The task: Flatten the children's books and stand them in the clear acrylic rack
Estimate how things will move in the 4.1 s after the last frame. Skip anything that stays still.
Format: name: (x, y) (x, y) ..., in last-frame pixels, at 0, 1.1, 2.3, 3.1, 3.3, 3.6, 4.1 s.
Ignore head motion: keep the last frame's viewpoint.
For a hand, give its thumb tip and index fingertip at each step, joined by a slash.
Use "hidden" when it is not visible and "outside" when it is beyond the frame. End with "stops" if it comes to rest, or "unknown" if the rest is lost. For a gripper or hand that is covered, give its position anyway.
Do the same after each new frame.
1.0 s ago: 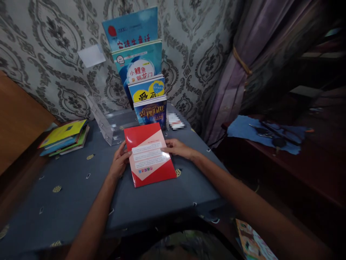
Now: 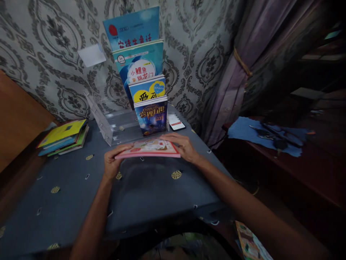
red-bordered children's puzzle book: (148, 149) (154, 158) stops
left hand: (128, 151)/(130, 150) (140, 160)/(144, 156) (136, 146)/(137, 142) (136, 146)/(138, 144) (137, 146)/(138, 143) (149, 145)/(153, 140) (158, 148)/(165, 144)
right hand: (166, 143)/(159, 138) (165, 150)/(158, 150) (141, 145)/(135, 143) (164, 139)/(157, 136) (163, 139)/(156, 136) (165, 138)/(156, 136) (167, 139)/(157, 136)

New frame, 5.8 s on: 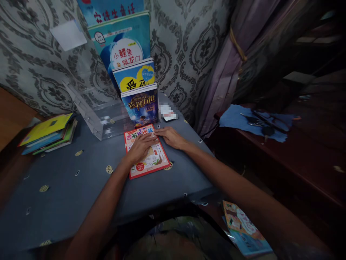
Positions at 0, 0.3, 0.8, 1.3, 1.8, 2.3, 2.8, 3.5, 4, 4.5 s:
left hand: (149, 146)/(160, 143) (150, 146)/(160, 143) (151, 148)/(161, 145) (153, 149)/(163, 147) (153, 151)/(164, 149) (155, 153)/(165, 153) (158, 159)/(167, 158) (159, 175)/(171, 167) (156, 182)/(166, 169) (137, 189)/(146, 175)
right hand: (163, 136)/(152, 135) (164, 137)/(153, 137) (165, 140)/(153, 139) (167, 141)/(154, 142) (168, 144)/(155, 144) (169, 146)/(157, 147) (171, 150)/(159, 152) (175, 164)/(161, 161) (178, 171)/(162, 163) (180, 172)/(162, 164)

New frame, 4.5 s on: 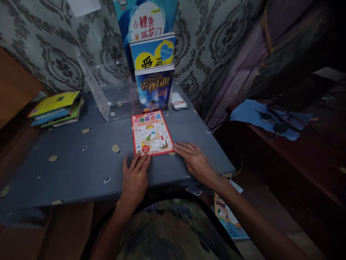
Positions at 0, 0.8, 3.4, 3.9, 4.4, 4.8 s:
left hand: (142, 168)/(152, 157) (133, 169)/(141, 159) (148, 131)/(153, 128) (140, 130)/(144, 124) (138, 129)/(140, 124) (138, 128)/(139, 125)
right hand: (184, 157)/(169, 148) (165, 163)/(149, 159) unknown

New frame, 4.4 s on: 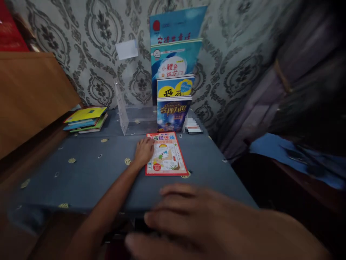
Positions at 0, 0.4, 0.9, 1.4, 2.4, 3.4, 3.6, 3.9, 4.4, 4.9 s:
red-bordered children's puzzle book: (165, 153) (165, 153) (163, 153) (164, 154) (142, 163) (144, 164) (143, 162) (146, 161) (156, 156) (158, 155)
left hand: (151, 145)/(154, 142) (151, 145)/(152, 142) (150, 145)/(152, 139) (152, 140)/(151, 140) (146, 142)/(149, 140) (166, 158)/(165, 158) (159, 159)/(160, 156) (135, 155)/(135, 150) (146, 160)/(143, 154) (167, 181)/(167, 168)
right hand: (162, 235)/(131, 228) (171, 153)/(171, 145) (170, 153)/(170, 145) (170, 152)/(170, 145) (171, 150)/(170, 147) (170, 150)/(170, 150) (166, 153)/(168, 151) (166, 148)/(166, 146) (168, 130)/(169, 128) (171, 134)/(167, 131)

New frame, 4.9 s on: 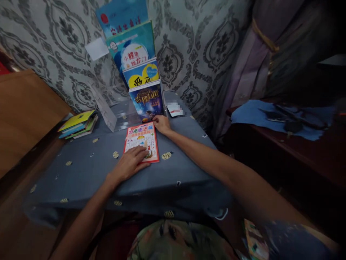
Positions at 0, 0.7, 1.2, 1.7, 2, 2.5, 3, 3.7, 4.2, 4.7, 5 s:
red-bordered children's puzzle book: (141, 143) (142, 141) (142, 141) (142, 143) (142, 145) (138, 143) (129, 135) (126, 122) (129, 122) (125, 123) (123, 122)
left hand: (149, 164)/(150, 153) (146, 160)/(152, 154) (147, 160)/(151, 154) (139, 151)/(138, 144) (130, 143)/(128, 135) (120, 136)/(122, 132) (114, 135)/(118, 123) (110, 126)/(113, 120) (111, 128)/(114, 124) (112, 132)/(112, 126) (107, 127)/(106, 121)
right hand: (155, 122)/(151, 120) (159, 137)/(153, 137) (153, 152)/(148, 141) (156, 158)/(150, 144) (154, 153)/(149, 142) (148, 134)/(149, 133) (137, 126)/(134, 126) (141, 124)/(140, 121) (141, 126)/(141, 123) (136, 121)/(137, 123) (131, 119)/(129, 117)

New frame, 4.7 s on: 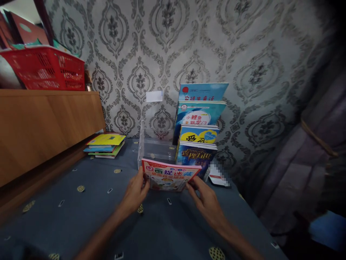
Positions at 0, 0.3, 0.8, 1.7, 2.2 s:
red-bordered children's puzzle book: (169, 177) (167, 175) (162, 154) (156, 106) (158, 101)
left hand: (148, 179)/(149, 171) (146, 171)/(147, 164) (141, 151)/(143, 144) (141, 110)/(141, 108) (144, 105)/(145, 103)
right hand: (186, 183)/(183, 184) (181, 177)/(175, 172) (176, 161)/(172, 148) (174, 110)/(171, 113) (172, 99)/(171, 98)

